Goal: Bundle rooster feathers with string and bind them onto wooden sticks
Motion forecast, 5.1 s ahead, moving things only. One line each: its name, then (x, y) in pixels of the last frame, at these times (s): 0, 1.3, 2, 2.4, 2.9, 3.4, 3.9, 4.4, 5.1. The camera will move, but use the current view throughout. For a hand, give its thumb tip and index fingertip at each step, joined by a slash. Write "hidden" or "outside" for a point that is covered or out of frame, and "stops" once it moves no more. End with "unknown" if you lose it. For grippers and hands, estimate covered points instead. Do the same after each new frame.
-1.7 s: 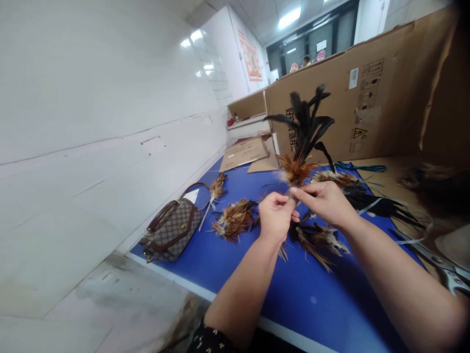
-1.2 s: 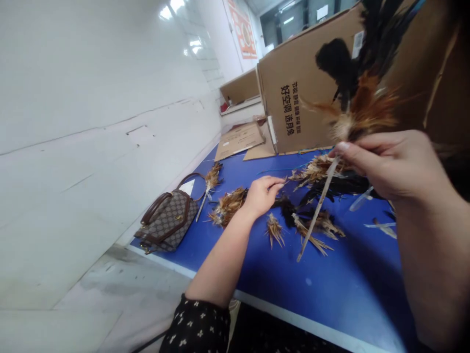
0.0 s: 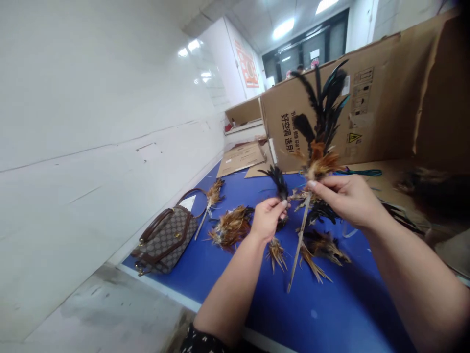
wooden stick with black and brown feathers: (317, 163) (293, 178) (303, 170) (304, 169) (308, 169) (300, 174) (298, 174) stops
small black feather tuft: (278, 182) hidden hidden hidden (272, 230) stops
small brown feather tuft: hidden hidden hidden hidden (267, 192) (292, 195) (292, 191) hidden hidden
left hand: (287, 202)/(288, 206) (296, 208)/(292, 219) (300, 223)/(300, 224) unknown
right hand: (307, 185)/(321, 202) (286, 202)/(291, 217) (296, 192)/(305, 201) (296, 191)/(308, 203) (296, 186)/(314, 200) (292, 188)/(307, 204) (290, 189)/(298, 201) (292, 190)/(300, 204) (291, 190)/(295, 202)

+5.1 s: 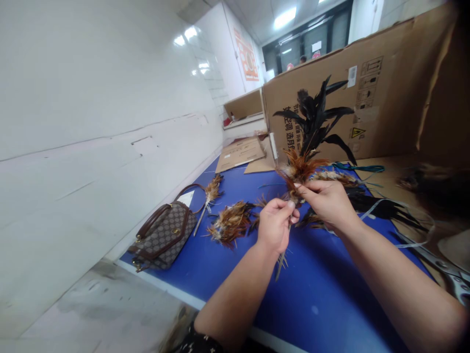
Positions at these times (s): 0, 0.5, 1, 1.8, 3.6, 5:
wooden stick with black and brown feathers: (299, 168) (294, 166) (281, 163) (277, 160) (235, 174) (231, 175)
white binding string: (378, 202) (376, 203) (372, 205) (365, 211) (294, 202) (295, 207)
left hand: (298, 203)/(288, 210) (293, 204)/(286, 209) (285, 200)/(280, 205) (282, 194)/(274, 198) (245, 201)/(240, 202) (240, 199)/(237, 201)
right hand: (294, 185)/(298, 197) (297, 183)/(304, 200) (285, 192)/(287, 193) (284, 197)/(280, 207) (284, 223)/(279, 223) (279, 207)/(275, 207)

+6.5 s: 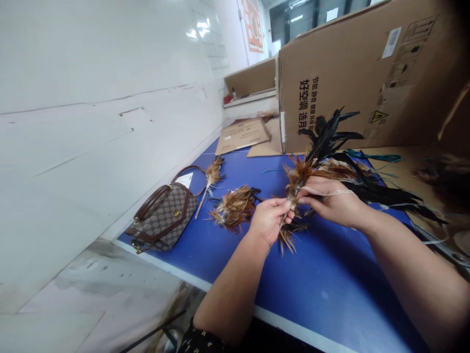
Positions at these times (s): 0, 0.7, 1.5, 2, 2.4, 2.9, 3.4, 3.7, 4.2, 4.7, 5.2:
wooden stick with black and brown feathers: (301, 174) (285, 163) (291, 161) (286, 163) (289, 161) (288, 160) (299, 167) (305, 167) (304, 165) (305, 159) (303, 161)
small brown feather tuft: (295, 190) (285, 186) hidden hidden hidden hidden hidden hidden hidden hidden hidden
white binding string: (342, 193) (367, 178) (382, 222) (375, 224) (376, 224) (372, 224) (375, 224) (382, 223) stops
left hand: (296, 204)/(293, 204) (283, 198)/(277, 196) (287, 201)/(281, 199) (284, 199)/(279, 197) (288, 197)/(283, 196) (283, 197)/(280, 195) (279, 202)/(284, 196) (281, 202)/(289, 200) (284, 201)/(287, 198) (285, 206)/(294, 203) (288, 199)/(286, 197)
right hand: (301, 198)/(299, 203) (313, 171)/(308, 165) (291, 192)/(291, 197) (288, 198)/(290, 196) (290, 196)/(289, 202) (287, 202)/(283, 209) (284, 201)/(284, 212) (287, 196)/(288, 210) (290, 194)/(287, 204) (287, 195)/(286, 205) (291, 193)/(288, 202)

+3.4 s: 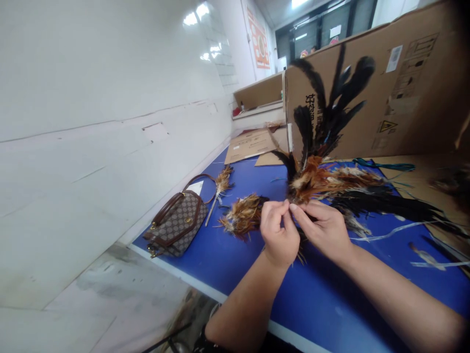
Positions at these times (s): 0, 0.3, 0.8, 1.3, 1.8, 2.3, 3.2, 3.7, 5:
wooden stick with black and brown feathers: (307, 176) (313, 177) (311, 175) (312, 169) (310, 170) (309, 170) (316, 170) (324, 168) (314, 180)
white binding string: (386, 234) (393, 234) (391, 233) (392, 233) (393, 233) (388, 232) (396, 232) (400, 234) (353, 244)
left hand: (288, 210)/(293, 204) (290, 211)/(297, 209) (292, 209)/(295, 206) (294, 214)/(302, 211) (297, 208)/(295, 205) (300, 210)/(292, 208) (297, 209)/(302, 209) (306, 216)/(314, 207) (309, 217)/(317, 229)
right hand: (293, 210)/(293, 221) (296, 204)/(297, 218) (298, 203)/(296, 213) (296, 204)/(295, 213) (299, 201)/(297, 211) (299, 202)/(299, 211) (301, 198)/(302, 211) (304, 195)/(317, 213) (312, 215)/(314, 225)

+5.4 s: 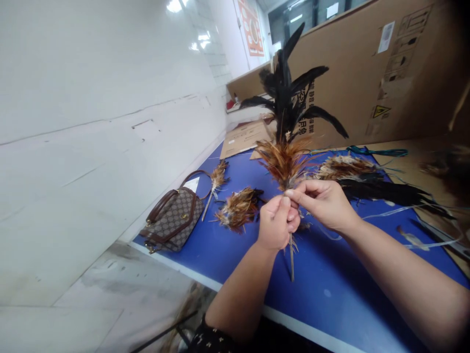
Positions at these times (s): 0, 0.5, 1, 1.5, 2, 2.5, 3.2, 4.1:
wooden stick with black and brown feathers: (283, 161) (304, 154) (306, 153) (292, 157) (290, 160) (312, 147) (311, 156) (305, 150)
white binding string: (334, 237) (380, 218) (346, 238) (337, 234) (340, 232) (352, 229) (397, 214) (401, 211)
left hand: (288, 195)/(293, 209) (300, 199)/(303, 197) (304, 207)/(312, 211) (306, 208)/(307, 211) (309, 208)/(294, 212) (303, 209)/(312, 213) (308, 210)/(297, 214) (312, 212)/(304, 216)
right hand: (287, 192)/(295, 203) (288, 190)/(297, 202) (301, 191)/(309, 203) (296, 194)/(303, 203) (291, 197)/(297, 209) (304, 193)/(302, 203) stops

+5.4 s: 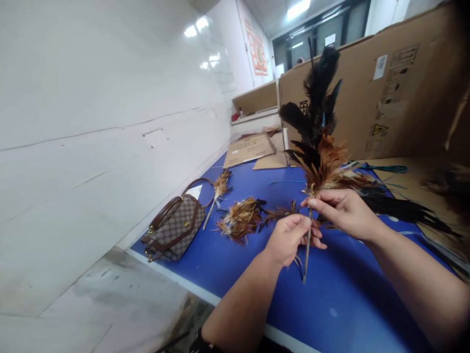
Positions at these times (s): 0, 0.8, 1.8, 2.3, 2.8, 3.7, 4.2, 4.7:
wooden stick with black and brown feathers: (318, 162) (321, 160) (311, 164) (317, 162) (310, 160) (305, 163) (314, 165) (310, 163)
left hand: (314, 222)/(316, 228) (317, 225)/(322, 233) (318, 228)/(313, 229) (320, 229)/(327, 233) (321, 229)/(310, 231) (327, 233)/(313, 233) (320, 228)/(305, 228) (317, 227)/(319, 232)
right hand: (307, 202)/(305, 212) (310, 202)/(306, 210) (308, 207)/(310, 214) (311, 204)/(311, 212) (309, 207)/(306, 213) (306, 209)/(313, 220) (306, 208)/(308, 219) (308, 207)/(306, 217)

